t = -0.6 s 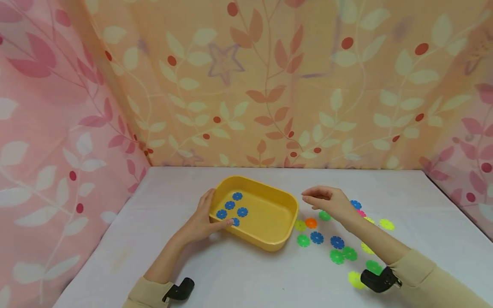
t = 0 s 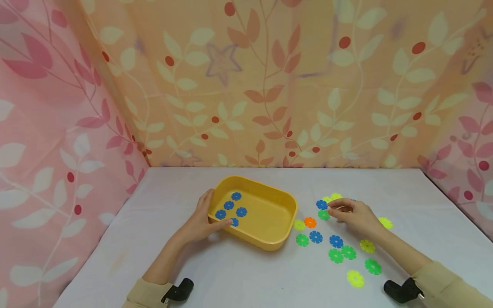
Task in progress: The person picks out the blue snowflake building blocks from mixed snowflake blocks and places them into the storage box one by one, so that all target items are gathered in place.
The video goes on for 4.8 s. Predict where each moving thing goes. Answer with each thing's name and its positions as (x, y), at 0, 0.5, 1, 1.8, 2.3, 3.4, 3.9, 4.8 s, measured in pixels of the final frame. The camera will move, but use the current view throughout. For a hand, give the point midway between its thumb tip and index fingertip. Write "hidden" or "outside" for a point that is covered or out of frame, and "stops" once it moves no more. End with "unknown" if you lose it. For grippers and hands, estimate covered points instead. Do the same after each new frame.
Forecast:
blue snowflake block: (322, 204) (322, 205) (322, 205) (322, 203) (302, 192) (248, 205) stops
right hand: (328, 209) (327, 206) (326, 207) (325, 206) (305, 195) (250, 206) (250, 205) (269, 190)

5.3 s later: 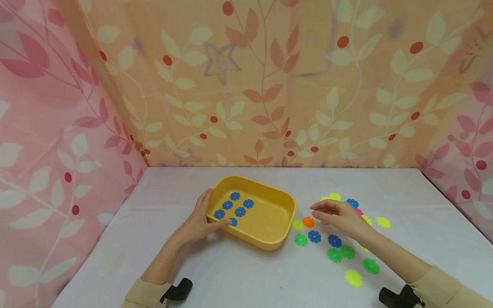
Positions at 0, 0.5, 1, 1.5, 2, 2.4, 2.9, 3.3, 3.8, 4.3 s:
blue snowflake block: (314, 236) (314, 236) (315, 236) (313, 238) (313, 238) (313, 239) (313, 238) (314, 226) (280, 211) (253, 218)
right hand: (311, 211) (319, 238) (318, 238) (319, 239) (317, 239) (317, 239) (318, 240) (318, 230) (285, 213) (256, 220)

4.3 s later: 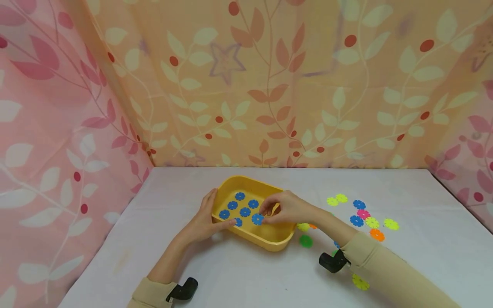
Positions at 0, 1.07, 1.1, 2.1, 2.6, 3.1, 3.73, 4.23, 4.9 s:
blue snowflake block: (258, 219) (251, 229) stops
right hand: (261, 221) (252, 231) (252, 231) (294, 197) (332, 217) (341, 241) (344, 246) stops

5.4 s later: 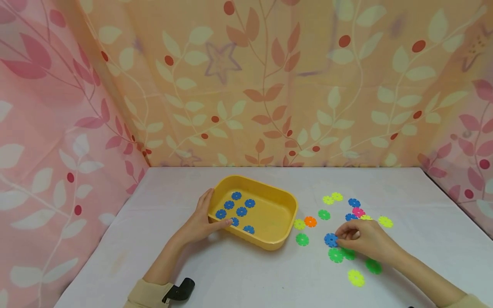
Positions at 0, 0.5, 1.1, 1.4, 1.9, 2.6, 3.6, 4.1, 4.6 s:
blue snowflake block: (331, 240) (329, 241) (328, 239) (328, 239) (326, 235) (275, 209) (257, 218) stops
right hand: (336, 243) (334, 244) (333, 244) (332, 244) (332, 240) (280, 213) (259, 219) (258, 212) (304, 197)

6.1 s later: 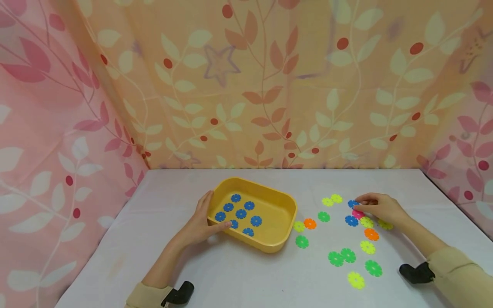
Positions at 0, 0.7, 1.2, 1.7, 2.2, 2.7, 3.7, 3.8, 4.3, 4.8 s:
blue snowflake block: (354, 204) (347, 201) (292, 195) (262, 210) stops
right hand: (356, 206) (349, 198) (295, 192) (264, 208) (265, 208) (262, 214) (280, 196) (291, 194) (340, 209) (352, 222)

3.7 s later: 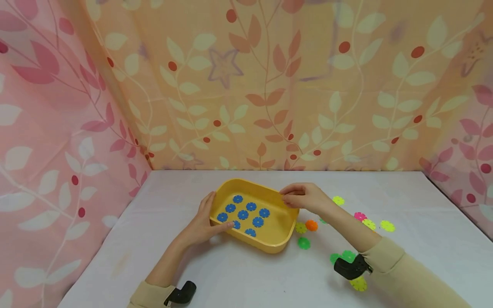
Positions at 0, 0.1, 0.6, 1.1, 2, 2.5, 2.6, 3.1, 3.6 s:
blue snowflake block: (353, 223) (353, 223) (353, 223) (352, 222) (330, 214) (282, 212) (276, 215) (270, 234) (270, 233)
right hand: (282, 197) (293, 195) (342, 210) (353, 224) (332, 211) (283, 208) (278, 212) (269, 230) (268, 232)

